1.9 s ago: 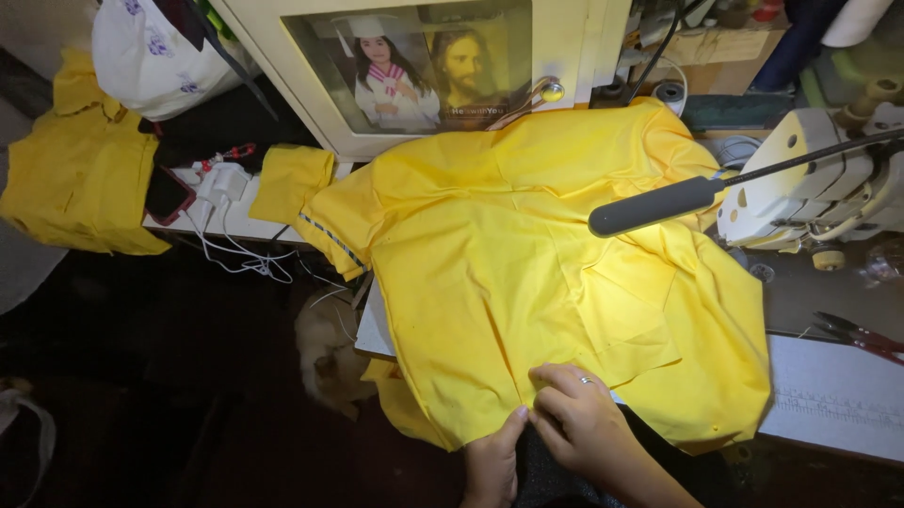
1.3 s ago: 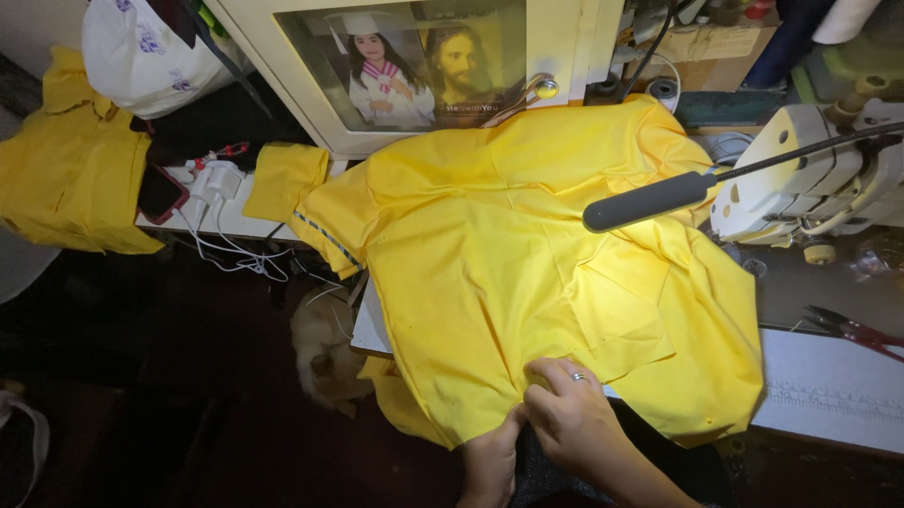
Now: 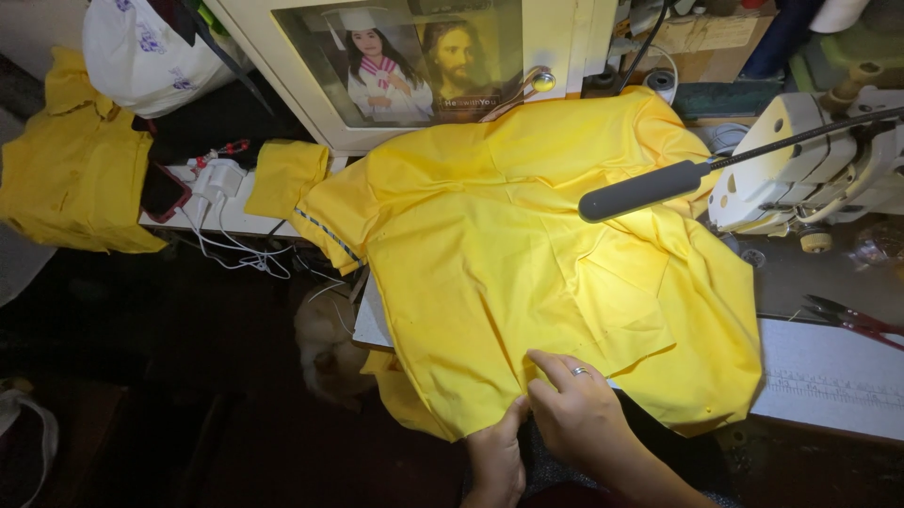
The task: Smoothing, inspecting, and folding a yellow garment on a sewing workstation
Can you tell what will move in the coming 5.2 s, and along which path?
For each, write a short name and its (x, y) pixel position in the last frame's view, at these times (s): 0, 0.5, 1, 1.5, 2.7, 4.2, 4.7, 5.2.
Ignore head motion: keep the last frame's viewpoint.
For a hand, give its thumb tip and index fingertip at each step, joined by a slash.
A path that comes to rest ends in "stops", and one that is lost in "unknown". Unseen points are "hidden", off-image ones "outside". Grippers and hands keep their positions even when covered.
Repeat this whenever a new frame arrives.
yellow shirt with striped sleeve trim: (537, 265) (535, 264) (537, 266) (538, 267) (540, 264) (564, 261) stops
left hand: (528, 395)/(481, 368) (526, 396)/(479, 370) (526, 397)/(477, 371) (518, 390)/(485, 368) (521, 381)/(508, 370) (475, 272)/(467, 226) (500, 270)/(478, 234) (500, 281)/(497, 247)
right hand: (533, 395)/(542, 395) (537, 398)/(544, 403) (535, 402)/(552, 409) (538, 413)/(550, 423) (535, 398)/(539, 408) (783, 352)/(761, 311) (701, 372)/(684, 360) (729, 349)/(713, 333)

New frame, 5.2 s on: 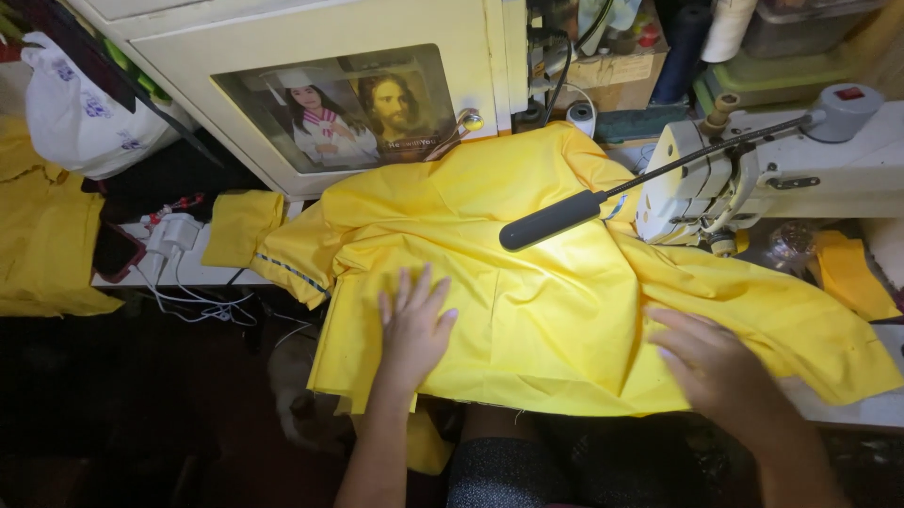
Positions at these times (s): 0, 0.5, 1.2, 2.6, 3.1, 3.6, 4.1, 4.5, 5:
left hand: (453, 308)/(448, 276) (471, 285)/(458, 258) (560, 447)/(556, 413) (590, 443)/(566, 413) (575, 445)/(568, 405) (577, 443)/(565, 408) (583, 439)/(555, 407) (584, 412)/(544, 423) (547, 401)/(552, 405)
right hand: (667, 352)/(652, 339) (527, 294)/(524, 259) (579, 432)/(571, 401) (626, 425)/(628, 393) (579, 431)/(574, 392) (583, 397)/(572, 373) (535, 323)/(559, 316) (534, 320)/(551, 326) (541, 309)/(542, 305)

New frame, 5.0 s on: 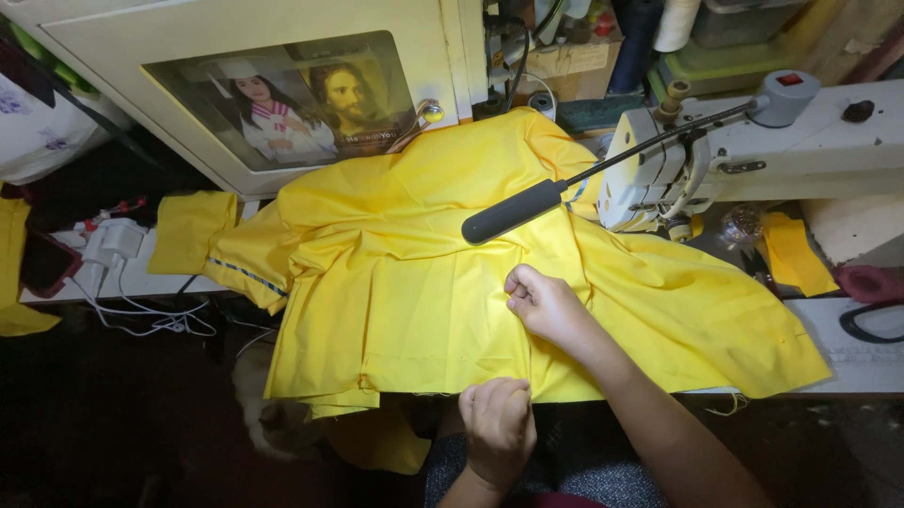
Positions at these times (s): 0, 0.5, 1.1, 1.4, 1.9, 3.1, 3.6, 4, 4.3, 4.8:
left hand: (520, 393)/(526, 396) (523, 394)/(528, 398) (504, 384)/(522, 393) (509, 351)/(513, 339) (522, 343)/(524, 305) (534, 369)/(520, 318) (534, 369)/(521, 317) (487, 292)/(488, 255) (483, 308)/(475, 254) (538, 414)/(531, 362)
right hand: (511, 301)/(512, 297) (501, 264)/(515, 264) (511, 255)/(509, 240) (547, 352)/(539, 332) (539, 366)/(536, 326) (497, 238)/(508, 222) (535, 296)/(526, 287) (535, 377)/(527, 344) (540, 367)/(530, 335) (549, 382)/(542, 365)

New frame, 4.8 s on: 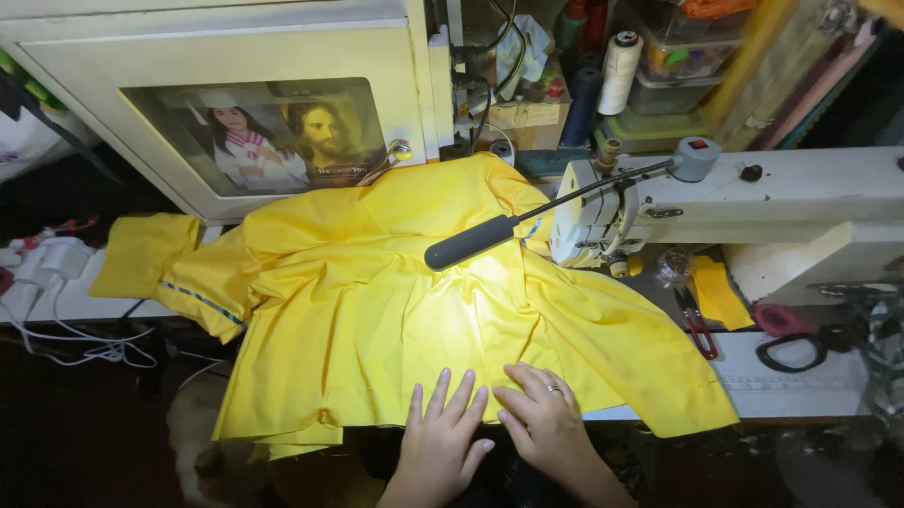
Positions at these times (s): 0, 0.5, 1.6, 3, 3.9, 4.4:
left hand: (491, 444)/(485, 392) (381, 378)/(379, 343) (485, 410)/(485, 408) (489, 414)/(487, 399) (490, 417)/(491, 408) (485, 426)/(490, 408)
right hand: (502, 411)/(496, 395) (497, 401)/(483, 375) (494, 397)/(494, 379) (507, 408)/(497, 394) (507, 410)/(495, 385) (477, 355)/(492, 361)

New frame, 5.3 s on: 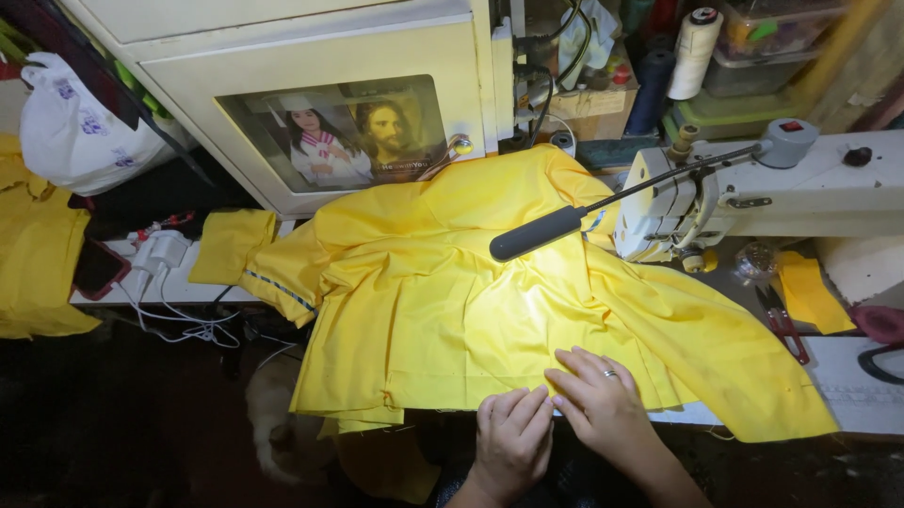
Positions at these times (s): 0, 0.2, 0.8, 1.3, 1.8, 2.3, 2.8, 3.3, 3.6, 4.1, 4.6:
left hand: (552, 417)/(552, 399) (550, 420)/(550, 401) (549, 418)/(549, 400) (548, 420)/(550, 400) (545, 421)/(550, 399) (545, 421)/(550, 402) (544, 421)/(549, 400) (486, 388)/(489, 369) (389, 373)/(383, 344) (394, 369)/(388, 329) (391, 370)/(396, 340)
right hand: (557, 401)/(549, 379) (559, 398)/(549, 378) (566, 398)/(555, 372) (570, 412)/(555, 395) (571, 412)/(559, 399) (571, 411)/(560, 402) (555, 393)/(548, 374) (555, 393)/(549, 375) (561, 386)/(555, 367) (562, 377)/(555, 357) (561, 376)/(555, 356)

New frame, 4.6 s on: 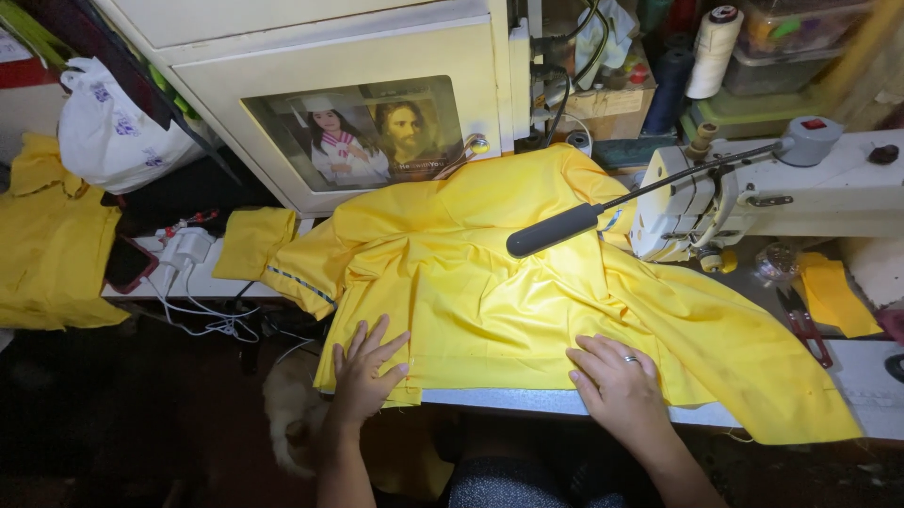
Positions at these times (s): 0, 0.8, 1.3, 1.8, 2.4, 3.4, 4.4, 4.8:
left hand: (406, 366)/(411, 337) (400, 368)/(406, 337) (385, 411)/(358, 356) (357, 396)/(311, 373) (354, 389)/(315, 356) (517, 444)/(482, 411) (561, 389)/(566, 373) (560, 391)/(569, 382)

